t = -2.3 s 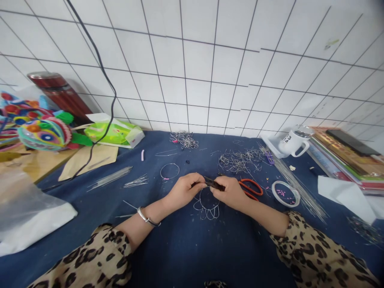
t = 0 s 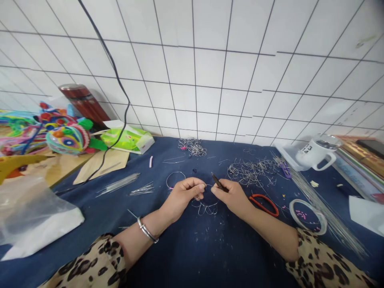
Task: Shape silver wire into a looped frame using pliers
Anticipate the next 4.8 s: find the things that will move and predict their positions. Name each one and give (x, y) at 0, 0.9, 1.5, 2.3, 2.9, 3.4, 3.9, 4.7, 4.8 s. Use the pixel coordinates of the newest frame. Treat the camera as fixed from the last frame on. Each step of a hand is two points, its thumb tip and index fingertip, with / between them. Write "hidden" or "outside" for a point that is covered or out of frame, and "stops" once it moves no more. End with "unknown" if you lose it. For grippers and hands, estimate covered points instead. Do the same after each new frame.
yellow-handled pliers: (221, 186) (222, 185) (219, 186) (220, 191) (220, 192) (216, 188) (213, 188) (219, 189) (219, 188)
looped silver wire frame: (206, 199) (196, 199) (200, 196) (203, 202) (204, 204) (199, 203) (198, 206) (202, 209) (202, 208)
left hand: (204, 186)/(205, 187) (197, 179)/(198, 181) (197, 180)/(200, 183) (202, 186)/(200, 187) (202, 183)/(200, 187) (197, 182)/(197, 185) (198, 186)/(197, 189) (206, 194)/(210, 191) (206, 193)/(210, 191)
right hand: (214, 189)/(216, 194) (215, 187)/(211, 186) (214, 192)/(218, 192) (215, 195)/(222, 200) (215, 195)/(221, 201) (210, 194)/(208, 192) (205, 190)/(205, 193) (212, 192)/(212, 195) (212, 191)/(212, 196)

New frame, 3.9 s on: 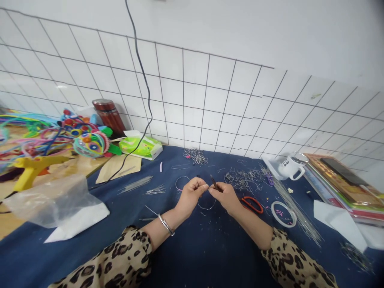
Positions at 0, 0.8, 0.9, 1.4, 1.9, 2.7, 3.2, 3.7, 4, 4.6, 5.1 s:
yellow-handled pliers: (217, 187) (221, 188) (221, 188) (221, 190) (222, 189) (224, 187) (222, 189) stops
left hand: (208, 185)/(206, 188) (213, 191)/(214, 189) (212, 190)/(215, 189) (211, 190)/(211, 192) (210, 191)/(210, 191) (206, 184)/(207, 185) (208, 187)/(208, 187) (209, 190)/(209, 189) stops
right hand: (212, 188)/(211, 191) (216, 190)/(215, 193) (216, 189)/(215, 193) (216, 190)/(215, 194) (216, 190)/(213, 192) (217, 186)/(216, 191) (220, 191)/(228, 188) stops

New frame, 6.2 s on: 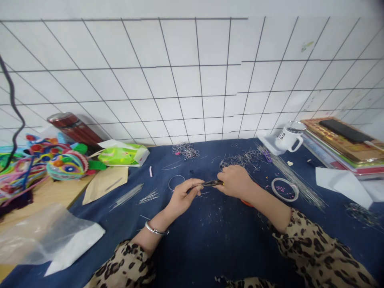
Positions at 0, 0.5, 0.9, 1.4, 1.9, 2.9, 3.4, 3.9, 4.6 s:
yellow-handled pliers: (217, 183) (217, 183) (217, 184) (217, 185) (216, 186) (220, 192) (221, 193) stops
looped silver wire frame: (204, 190) (204, 190) (204, 190) (204, 191) (201, 196) (202, 204) stops
left hand: (200, 188)/(203, 183) (200, 188)/(206, 181) (200, 189)/(207, 182) (200, 189)/(207, 181) (199, 186)/(203, 185) (202, 191)/(205, 193) (202, 193)/(206, 196) stops
right hand: (216, 185)/(223, 181) (217, 185)/(223, 181) (216, 187)/(223, 182) (215, 188)/(222, 184) (212, 189)/(223, 190) (217, 197)/(227, 193) (217, 198)/(227, 193) (218, 200)/(229, 195) (216, 202)/(228, 197)

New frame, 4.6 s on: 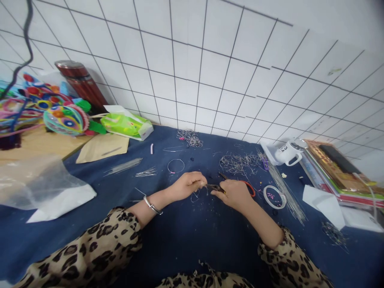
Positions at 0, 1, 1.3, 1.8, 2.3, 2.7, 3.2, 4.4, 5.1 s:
yellow-handled pliers: (218, 189) (220, 185) (223, 185) (220, 189) (218, 188) (219, 187) (225, 183) stops
looped silver wire frame: (200, 193) (207, 187) (208, 188) (207, 193) (204, 194) (206, 197) (209, 193) stops
left hand: (205, 182)/(206, 187) (205, 178)/(206, 179) (206, 179)/(207, 181) (208, 181)/(208, 184) (207, 180)/(207, 182) (211, 185)/(212, 187) (209, 183)/(209, 185) (208, 182)/(208, 179) (208, 182)/(210, 182)
right hand: (213, 193)/(224, 191) (214, 188)/(215, 187) (218, 186)/(222, 191) (214, 190)/(219, 195) (212, 190)/(217, 193) (213, 189)/(217, 192) (217, 185)/(218, 188) stops

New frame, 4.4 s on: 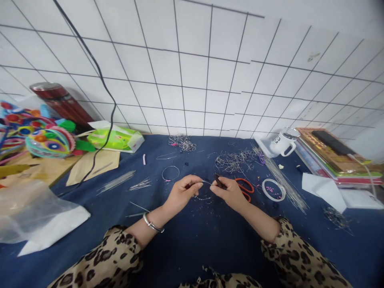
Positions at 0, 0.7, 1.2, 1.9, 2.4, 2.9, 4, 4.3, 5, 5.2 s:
yellow-handled pliers: (220, 184) (220, 185) (216, 190) (210, 208) (214, 204) (215, 202) (214, 196) stops
looped silver wire frame: (205, 192) (205, 193) (204, 196) (196, 184) (201, 187) (203, 188) (204, 190) (203, 190) (202, 186) (202, 186)
left hand: (202, 184)/(202, 182) (202, 185)/(204, 185) (201, 185)/(203, 188) (193, 178)/(196, 177) (197, 184)/(201, 183) (199, 188)/(203, 187) (203, 185)/(204, 188) (202, 185)/(203, 188) (197, 182)/(201, 184) (197, 183)/(201, 184)
right hand: (213, 187)/(214, 190) (213, 188)/(215, 192) (211, 192)/(217, 196) (203, 201)/(205, 217) (206, 196)/(210, 218) (208, 196)/(212, 216) (207, 200)/(213, 209) (207, 199)/(215, 205) stops

